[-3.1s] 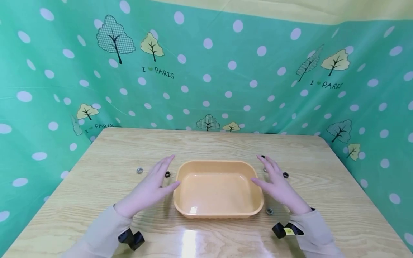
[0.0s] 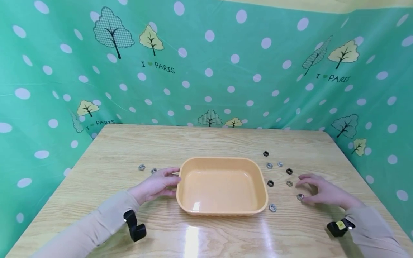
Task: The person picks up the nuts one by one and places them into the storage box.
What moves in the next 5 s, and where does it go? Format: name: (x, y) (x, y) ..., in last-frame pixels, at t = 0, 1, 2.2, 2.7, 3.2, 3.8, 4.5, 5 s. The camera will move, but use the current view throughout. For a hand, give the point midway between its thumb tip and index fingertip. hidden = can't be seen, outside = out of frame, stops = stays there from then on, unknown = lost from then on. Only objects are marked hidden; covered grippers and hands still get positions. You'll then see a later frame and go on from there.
silver hex nut: (300, 196) (300, 196) (301, 197) (301, 193) (304, 187) (294, 174) (269, 163) (250, 157)
right hand: (298, 196) (298, 203) (301, 201) (302, 197) (303, 192) (294, 178) (267, 166) (248, 161)

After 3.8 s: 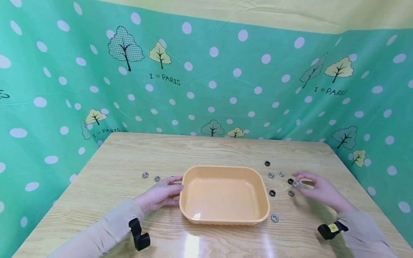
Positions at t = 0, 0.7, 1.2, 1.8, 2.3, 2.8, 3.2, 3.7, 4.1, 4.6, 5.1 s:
silver hex nut: (296, 183) (270, 172) (252, 166) (231, 164) (214, 168) (204, 184) (200, 191) (199, 192) (199, 193) stops
right hand: (295, 188) (268, 175) (250, 169) (229, 167) (212, 173) (204, 188) (199, 195) (198, 195) (199, 196) stops

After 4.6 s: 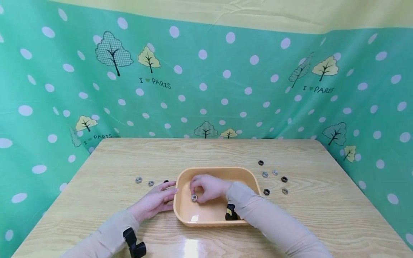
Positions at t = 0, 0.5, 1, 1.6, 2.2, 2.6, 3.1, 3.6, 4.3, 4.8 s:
right hand: (193, 200) (193, 202) (193, 202) (191, 202) (198, 191) (208, 188) (223, 190) (236, 185) (264, 185) (281, 186)

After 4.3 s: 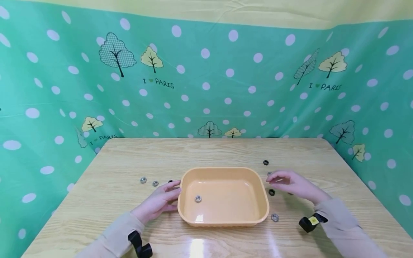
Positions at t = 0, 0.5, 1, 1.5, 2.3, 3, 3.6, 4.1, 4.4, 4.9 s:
small gray hex nut: (291, 191) (291, 191) (291, 191) (291, 191) (291, 191) (292, 190) (293, 190) (296, 188) (298, 188) (299, 185)
right hand: (268, 185) (286, 186) (291, 190) (289, 195) (289, 194) (290, 193) (291, 193) (294, 191) (296, 191) (296, 188)

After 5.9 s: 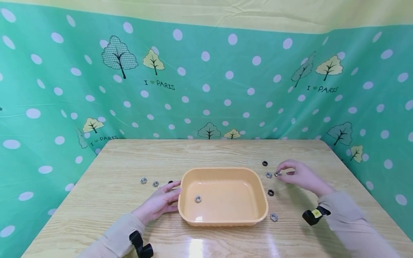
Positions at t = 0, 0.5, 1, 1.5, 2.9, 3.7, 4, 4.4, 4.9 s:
small gray hex nut: (277, 174) (268, 172) (254, 167) (240, 166) (208, 180) (204, 193) (205, 193) (206, 195) (207, 196)
right hand: (276, 177) (267, 174) (252, 170) (238, 169) (206, 184) (202, 197) (203, 197) stops

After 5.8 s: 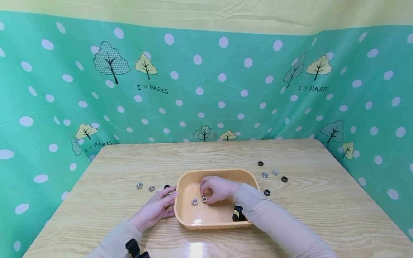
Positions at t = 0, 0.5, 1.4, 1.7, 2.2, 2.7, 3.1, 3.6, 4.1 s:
right hand: (203, 203) (202, 203) (200, 196) (202, 192) (209, 187) (223, 181) (236, 178) (252, 180) (260, 181)

